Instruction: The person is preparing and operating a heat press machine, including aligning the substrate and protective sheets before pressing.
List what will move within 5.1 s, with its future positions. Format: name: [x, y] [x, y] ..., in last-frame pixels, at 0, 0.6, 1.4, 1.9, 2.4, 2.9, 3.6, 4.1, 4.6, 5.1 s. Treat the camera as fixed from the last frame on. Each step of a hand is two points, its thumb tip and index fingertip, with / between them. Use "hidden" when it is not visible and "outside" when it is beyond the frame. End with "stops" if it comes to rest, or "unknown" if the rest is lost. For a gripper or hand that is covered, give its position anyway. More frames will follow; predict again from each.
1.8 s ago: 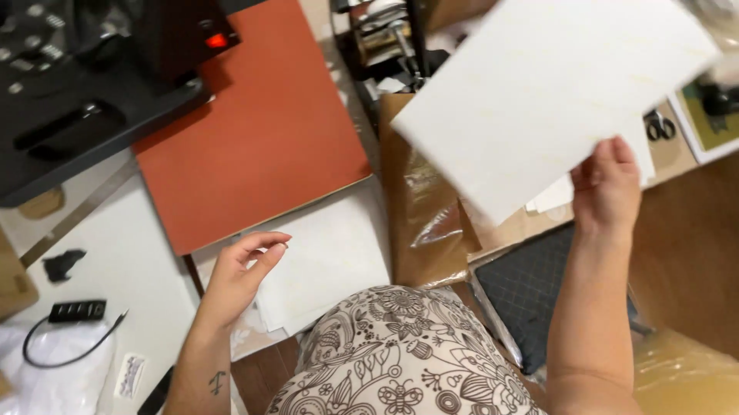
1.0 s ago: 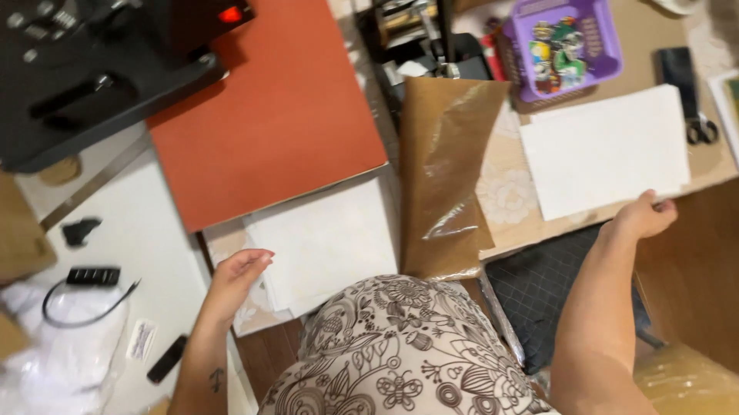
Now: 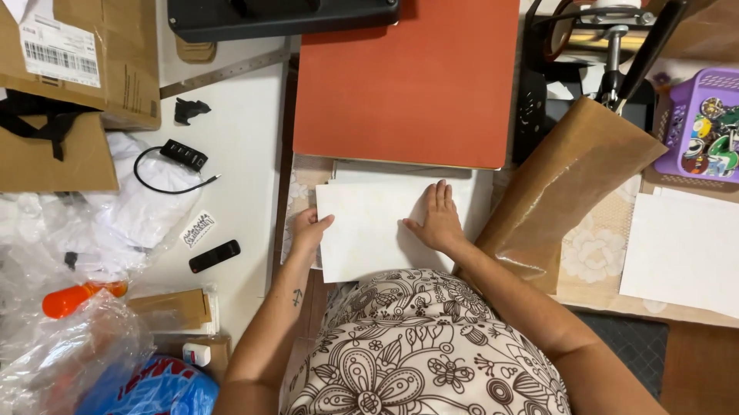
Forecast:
white substrate sheet: [385, 231] [379, 190] [397, 66] [395, 56] [397, 66] stops
brown teflon sheet: [557, 196] [557, 196] [557, 196] [557, 196] [557, 196] [551, 211] [719, 283] [630, 174] [564, 92] [528, 19]
left hand: [336, 216]/[325, 212] [290, 173]/[291, 167] [363, 129]/[346, 133] [369, 117]/[368, 126] [410, 182]/[413, 179] [427, 182]/[432, 179] [397, 148]/[403, 147] [449, 9]/outside outside [312, 2]/outside
right hand: [404, 221]/[434, 188] [487, 186]/[517, 153] [582, 180]/[609, 160] [594, 189]/[620, 174] [597, 212]/[600, 218] [589, 187]/[595, 198] [717, 129]/[728, 121] unknown

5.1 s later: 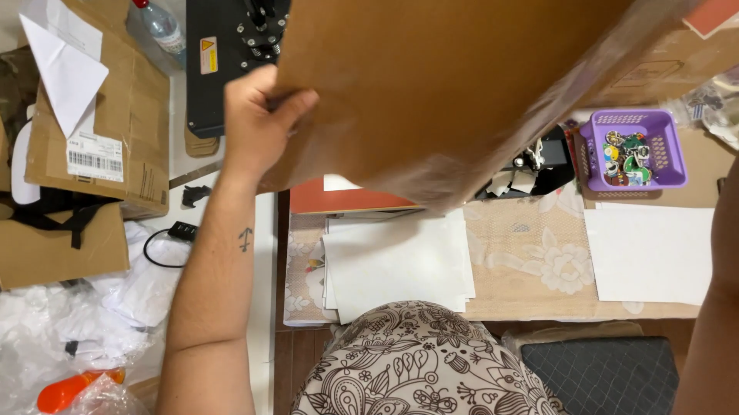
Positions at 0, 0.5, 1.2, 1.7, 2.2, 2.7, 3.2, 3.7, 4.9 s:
brown teflon sheet: [445, 86] [437, 126] [430, 162] [368, 217] [368, 199] [371, 169] [367, 143] [365, 135] [373, 145]
left hand: [316, 97]/[311, 88] [153, 129]/[194, 97] [313, 265]/[318, 253] [269, 291]/[275, 288] [277, 280]/[274, 270] [284, 249]/[279, 239] [283, 199]/[273, 194] [287, 207]/[279, 203] [268, 181]/[253, 175]

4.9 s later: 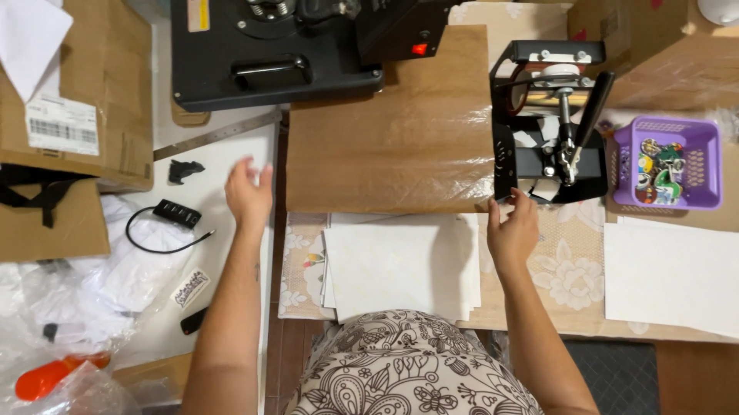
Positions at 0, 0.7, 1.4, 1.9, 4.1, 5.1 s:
black heat press upper platen with lever: [273, 37] [272, 34] [345, 101] [369, 104] [373, 116] [388, 112]
left hand: [269, 165]/[252, 157] [276, 98]/[259, 71] [439, 145]/[425, 122] [277, 53]/[246, 32] [292, 91]/[285, 81] [296, 95]/[286, 85]
right hand: [491, 202]/[511, 190] [460, 207]/[473, 188] [408, 151]/[442, 111] [448, 137]/[478, 94] [381, 47]/[373, 17] [379, 163]/[380, 158]

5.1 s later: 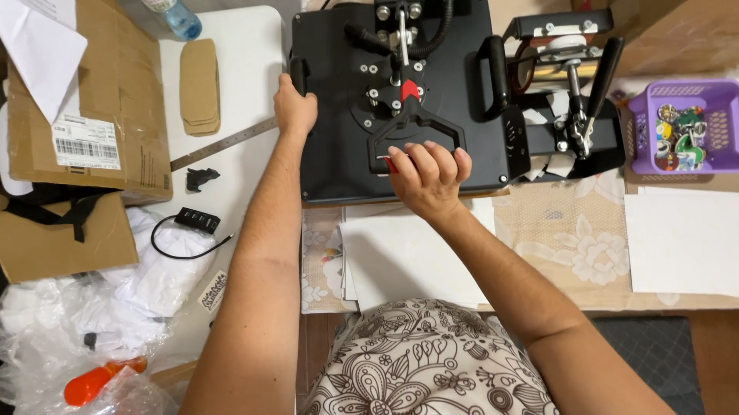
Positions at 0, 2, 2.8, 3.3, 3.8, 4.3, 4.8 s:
black heat press upper platen with lever: [398, 104] [459, 117] [446, 135] [418, 129] [383, 130] [381, 137] [384, 138]
right hand: [394, 155]/[395, 149] [393, 185]/[393, 173] [423, 194]/[404, 174] [397, 135]/[418, 87] [379, 125]/[400, 95] [379, 129]/[385, 116] [381, 131]/[385, 113]

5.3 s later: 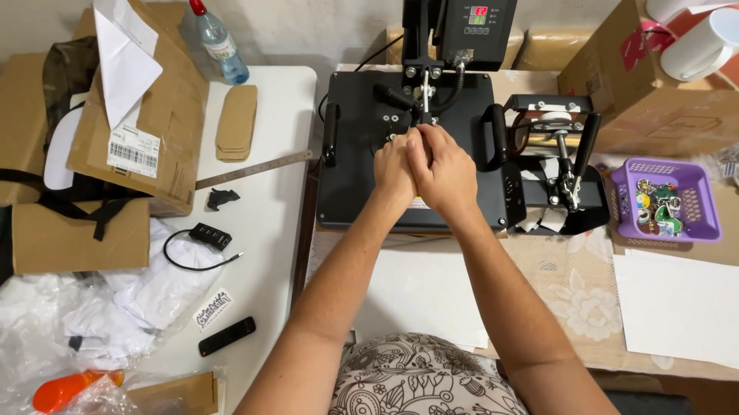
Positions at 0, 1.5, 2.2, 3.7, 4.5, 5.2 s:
left hand: [417, 151]/[420, 152] [417, 151]/[419, 151] [419, 151]/[421, 150] [418, 155]/[419, 152] [418, 154]/[419, 153] [430, 145]/[418, 117]
right hand: [407, 142]/[415, 128] [407, 144]/[417, 127] [408, 143]/[417, 128] [407, 145]/[417, 130] [407, 145]/[418, 129] [406, 149]/[429, 118]

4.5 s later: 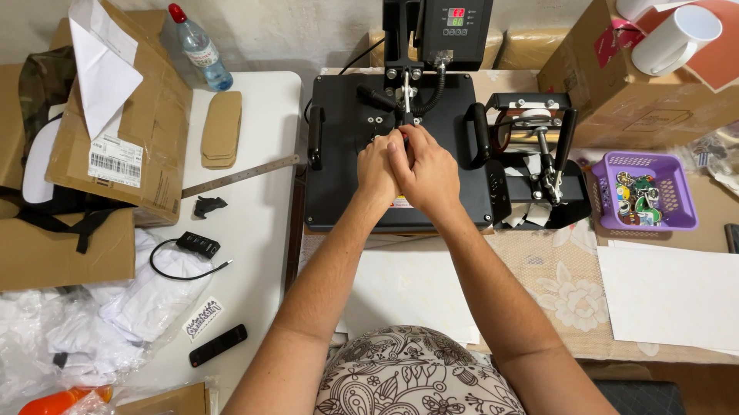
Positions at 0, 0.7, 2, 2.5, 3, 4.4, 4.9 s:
left hand: [401, 153]/[402, 152] [412, 145]/[400, 117] [414, 147]/[404, 125] [414, 143]/[402, 119] [414, 145]/[403, 121] [415, 146]/[404, 125] [412, 147]/[400, 119]
right hand: [389, 145]/[400, 128] [388, 148]/[409, 117] [387, 148]/[407, 120] [389, 148]/[419, 108] [388, 148]/[414, 111] [388, 148]/[409, 116] [387, 148]/[407, 117]

